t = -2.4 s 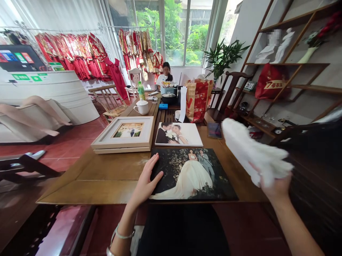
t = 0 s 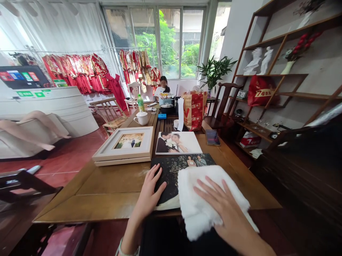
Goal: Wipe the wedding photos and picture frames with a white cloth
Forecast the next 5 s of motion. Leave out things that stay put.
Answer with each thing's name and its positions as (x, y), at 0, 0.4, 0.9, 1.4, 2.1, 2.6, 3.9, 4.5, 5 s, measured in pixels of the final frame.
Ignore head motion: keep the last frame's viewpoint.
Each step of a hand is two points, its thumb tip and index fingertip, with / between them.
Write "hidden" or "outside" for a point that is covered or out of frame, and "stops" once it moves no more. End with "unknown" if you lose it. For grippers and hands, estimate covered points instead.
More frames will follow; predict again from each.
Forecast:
white cloth: (208, 197) (204, 162) (206, 202) (205, 159) (204, 160) (202, 171) (187, 168) (191, 200) (197, 190)
right hand: (221, 219)/(193, 189) (211, 174)/(194, 159) (222, 226)/(193, 194) (204, 168)/(195, 155) (205, 169)/(194, 155) (209, 186)/(190, 166) (192, 181)/(177, 164) (196, 222)/(175, 193) (203, 212)/(179, 186)

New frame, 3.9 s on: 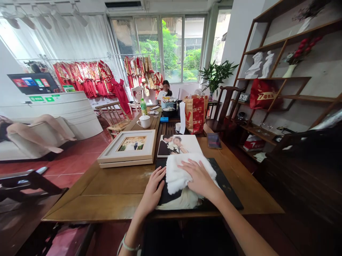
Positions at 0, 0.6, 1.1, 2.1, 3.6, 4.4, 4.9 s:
white cloth: (188, 171) (192, 203) (197, 193) (194, 199) (210, 211) (216, 180) (211, 166)
right hand: (193, 184)/(178, 167) (197, 225)/(176, 196) (204, 215)/(180, 189) (200, 219)/(179, 193) (231, 247)/(192, 202) (224, 199)/(200, 174) (215, 178)/(198, 162)

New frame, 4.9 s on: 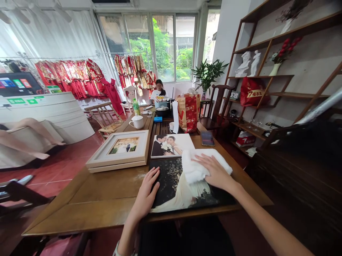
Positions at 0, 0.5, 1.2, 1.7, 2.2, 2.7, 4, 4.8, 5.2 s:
white cloth: (204, 164) (201, 209) (203, 184) (193, 164) (186, 209) (193, 168) (185, 195) (179, 186) (181, 179)
left hand: (158, 182)/(162, 170) (158, 182)/(161, 170) (158, 183)/(161, 171) (158, 182)/(162, 171) (157, 184)/(162, 171) (158, 183)/(162, 171) (157, 183)/(162, 172) (151, 177)/(158, 170) (157, 180)/(161, 171)
right hand: (208, 176)/(192, 161) (218, 243)/(183, 201) (211, 205)/(187, 178) (195, 176)/(182, 161) (200, 242)/(168, 206) (193, 180)/(181, 163) (205, 212)/(174, 197) (181, 204)/(165, 185) (179, 190)/(170, 177)

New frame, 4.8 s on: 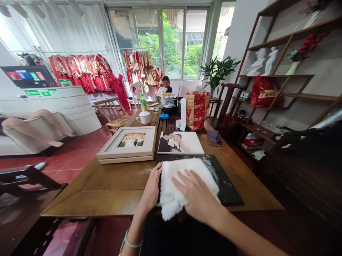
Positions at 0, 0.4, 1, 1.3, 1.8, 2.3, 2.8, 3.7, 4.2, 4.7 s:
white cloth: (185, 183) (188, 176) (188, 208) (188, 173) (189, 208) (194, 161) (192, 207) (195, 204) (206, 159) (208, 206)
left hand: (158, 171)/(165, 165) (164, 175)/(167, 166) (162, 174)/(166, 164) (163, 174)/(167, 165) (163, 174)/(166, 164) (164, 175)/(169, 167) (164, 174)/(168, 166) (166, 177)/(169, 168) stops
right hand: (187, 200)/(172, 180) (185, 186)/(176, 173) (184, 238)/(169, 202) (186, 184)/(177, 170) (189, 238)/(171, 203) (195, 171)/(183, 159) (209, 242)/(173, 208) (208, 226)/(178, 202) (209, 170)/(195, 159) (220, 225)/(198, 212)

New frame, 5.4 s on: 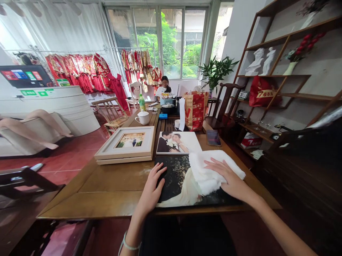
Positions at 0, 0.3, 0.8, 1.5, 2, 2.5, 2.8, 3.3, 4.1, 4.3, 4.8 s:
white cloth: (214, 169) (229, 208) (205, 156) (212, 183) (211, 165) (216, 176) (207, 156) (205, 204) (203, 186) (210, 201) (208, 156)
right hand: (223, 185)/(204, 170) (247, 230)/(216, 210) (211, 165)/(197, 156) (223, 201)/(200, 181) (215, 180)/(200, 165) (221, 192)/(203, 174) (205, 163)/(198, 153) (219, 231)/(190, 202) (211, 209)/(189, 185) (224, 227)/(195, 199) (208, 164)/(199, 153)

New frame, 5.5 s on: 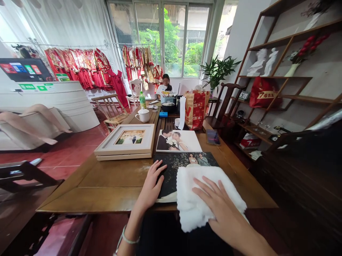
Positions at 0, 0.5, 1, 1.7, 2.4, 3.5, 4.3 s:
white cloth: (206, 193) (195, 157) (194, 195) (192, 175) (194, 157) (199, 157) (206, 159)
right hand: (218, 219)/(191, 192) (196, 167)/(186, 156) (202, 219)/(179, 193) (196, 192)/(180, 174) (195, 167)/(185, 156) (202, 168)/(190, 155) (208, 168)/(196, 155)

